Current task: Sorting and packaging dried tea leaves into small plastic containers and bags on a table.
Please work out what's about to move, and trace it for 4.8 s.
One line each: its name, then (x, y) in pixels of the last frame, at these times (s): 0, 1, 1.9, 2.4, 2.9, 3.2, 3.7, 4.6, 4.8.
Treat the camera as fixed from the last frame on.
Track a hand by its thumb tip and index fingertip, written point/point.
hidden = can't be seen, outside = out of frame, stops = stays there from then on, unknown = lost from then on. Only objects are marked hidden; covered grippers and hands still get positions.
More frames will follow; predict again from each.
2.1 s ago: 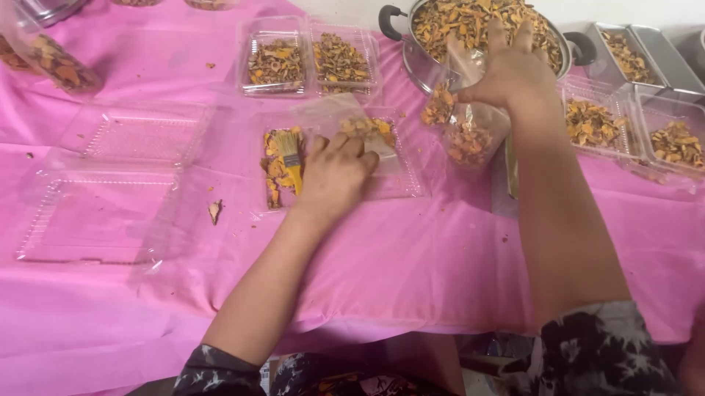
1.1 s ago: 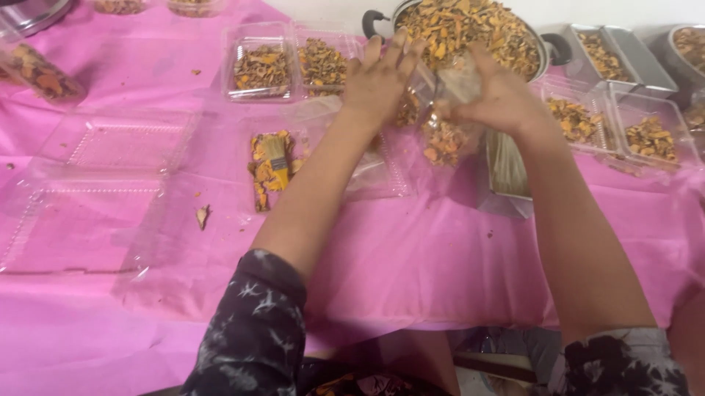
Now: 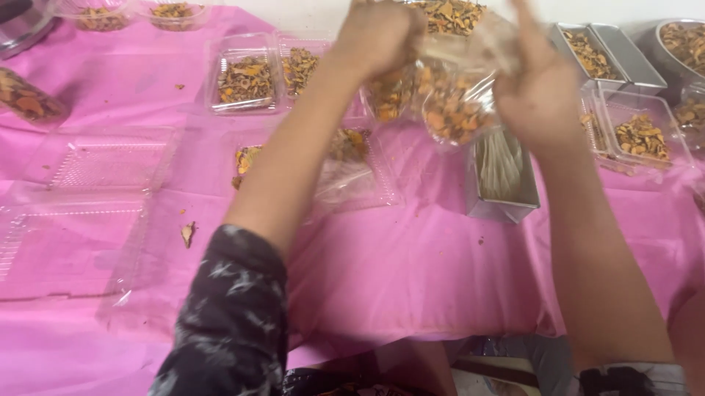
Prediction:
bunch of clear bags filled with dried slices: (435, 90) outside hidden hidden hidden hidden hidden hidden hidden
small clear zip bag: (347, 167) (347, 167) (347, 167) (347, 167) (347, 167) (347, 167) (309, 165) (325, 139) (306, 168)
left hand: (403, 43)/(408, 52) outside/(7, 375) unknown
right hand: (515, 75)/outside outside (440, 113)/(442, 87) (361, 138)/(354, 116) (358, 136)/(353, 114) (354, 145)/(350, 127) (353, 221)/(326, 172) (328, 145)/(346, 148) (334, 155)/(353, 159)

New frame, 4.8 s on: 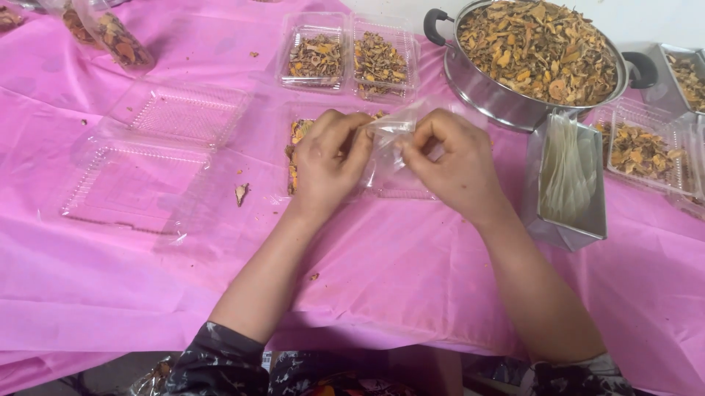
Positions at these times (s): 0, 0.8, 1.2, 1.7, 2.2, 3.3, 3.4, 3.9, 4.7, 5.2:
small clear zip bag: (391, 143) (489, 87) (450, 129) (374, 121) (375, 117) (325, 88) (325, 102) (323, 124) (368, 67) (301, 94)
left hand: (372, 129)/(373, 119) (456, 173)/(467, 77) (458, 181)/(441, 88) (447, 173)/(422, 80) (435, 160)/(415, 85) (399, 149)/(370, 50) (390, 152)/(372, 68) (389, 158)/(373, 108) (398, 100)/(364, 27) (378, 133)/(371, 75)
right hand: (403, 140)/(422, 146) (491, 108)/(486, 89) (459, 125)/(443, 97) (420, 134)/(428, 134) (434, 108)/(433, 115) (392, 155)/(393, 151) (395, 152)/(395, 150) (407, 130)/(405, 108) (432, 126)/(420, 99) (400, 147)/(389, 142)

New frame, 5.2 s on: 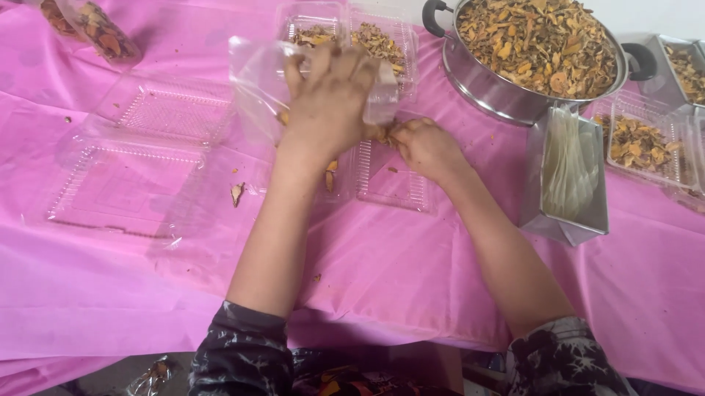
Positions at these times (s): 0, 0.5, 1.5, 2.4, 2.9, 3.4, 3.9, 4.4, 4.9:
small clear zip bag: (303, 88) (323, 124) (349, 40) (356, 47) (311, 132) (374, 120) (352, 75) (313, 81) (332, 120)
left hand: (379, 127)/(373, 68) (403, 148)/(394, 94) (390, 64)/outside (397, 73)/(355, 11) (381, 161)/(375, 115) (416, 136)/(412, 82) (375, 59)/(347, 12) (385, 111)/(374, 51) (405, 147)/(391, 93)
right hand: (399, 142)/(388, 137) (416, 109)/(413, 87) (384, 139)/(366, 129) (398, 165)/(392, 126) (409, 139)/(396, 132) (442, 91)/(426, 67) (407, 165)/(377, 143) (409, 148)/(400, 151) (405, 119)/(400, 101)

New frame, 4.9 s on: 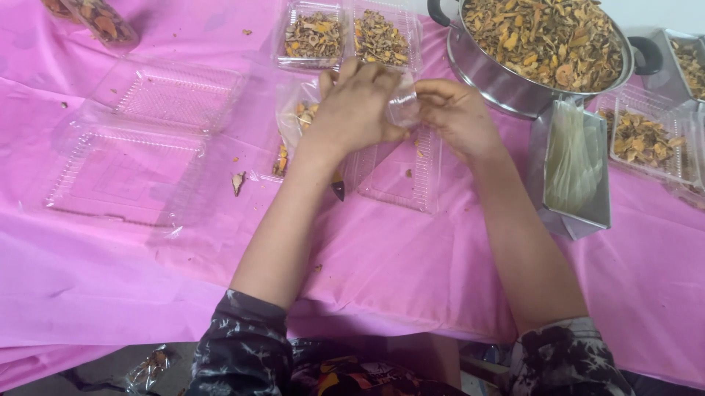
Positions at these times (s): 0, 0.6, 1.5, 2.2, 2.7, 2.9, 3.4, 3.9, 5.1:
small clear zip bag: (336, 112) (366, 49) (347, 62) (363, 101) (352, 71) (343, 84) (401, 66) (443, 125) (453, 148)
left hand: (410, 140)/(397, 85) (411, 80)/(376, 6) (410, 93)/(383, 21) (421, 135)/(424, 72) (421, 113)/(400, 40) (412, 124)/(407, 62) (429, 86)/(407, 11) (424, 48)/(440, 34) (460, 118)/(403, 136)
right hand: (411, 112)/(406, 93) (424, 153)/(406, 136) (435, 150)/(442, 158) (442, 87)/(439, 86) (418, 167)/(428, 176) (435, 137)/(433, 140) (493, 71)/(490, 63) (473, 85)/(481, 41) (486, 119)/(495, 82)

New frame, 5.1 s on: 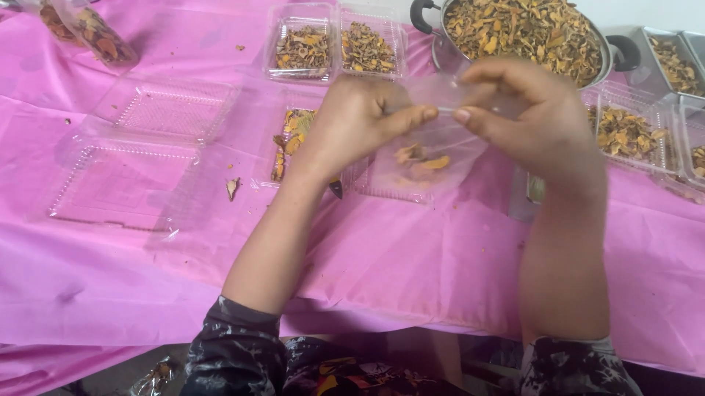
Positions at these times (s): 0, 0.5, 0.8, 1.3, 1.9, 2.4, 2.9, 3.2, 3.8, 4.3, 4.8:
small clear zip bag: (430, 141) (402, 142) (156, 356) hidden hidden hidden hidden hidden hidden hidden hidden
clear plastic clamshell container with dried slices: (348, 153) (348, 153) (348, 153) (348, 153) (348, 153) (379, 143) (378, 146) (383, 146) (382, 153) (347, 172) (338, 176)
yellow-handled paintbrush: (335, 186) (335, 186) (335, 186) (335, 186) (335, 186) (335, 186) (353, 138) (384, 118) (540, 30) (583, 30) (589, 34)
left hand: (434, 112)/(382, 131) (364, 103)/(373, 105) (123, 334)/(141, 314) unknown
right hand: (460, 113)/(465, 77) (502, 84)/(516, 48) (604, 60)/(612, 34) (604, 71)/(606, 49) (540, 132)/(553, 118) (584, 99)/(596, 97) (370, 194)/(358, 175) (403, 145)/(388, 121) (582, 27)/(589, 31) (634, 20)/(643, 25) (650, 24)/(649, 30)

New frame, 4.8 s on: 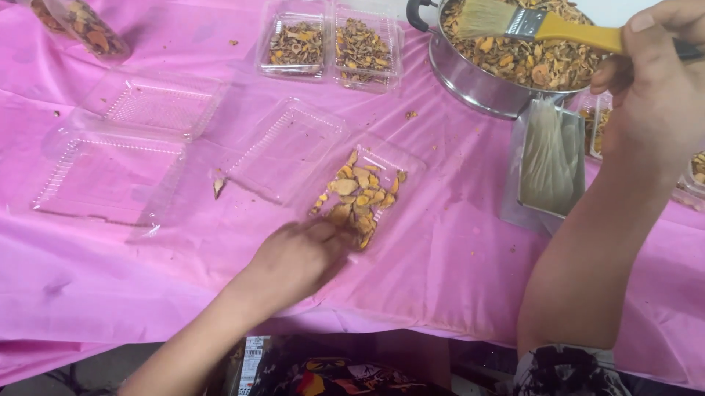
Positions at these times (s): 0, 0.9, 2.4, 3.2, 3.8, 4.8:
clear plastic clamshell container with dried slices: (322, 174) (350, 145) stops
yellow-handled paintbrush: (562, 30) (451, 58) (408, 79) (432, 95) (417, 82) (438, 83)
round orange dried slice: hidden (374, 109) (359, 103) (310, 135) (360, 91) (270, 118)
left hand: (349, 260)/(353, 245) (374, 112)/(368, 118) (349, 90)/(360, 79) (382, 144)/(358, 141) (358, 97)/(363, 86) (326, 121)/(325, 113)
right hand: (639, 23)/(638, 30) (491, 51)/(491, 49) (443, 78)/(461, 83) (433, 71)/(442, 54) (445, 78)/(449, 71) (467, 58)/(475, 62)

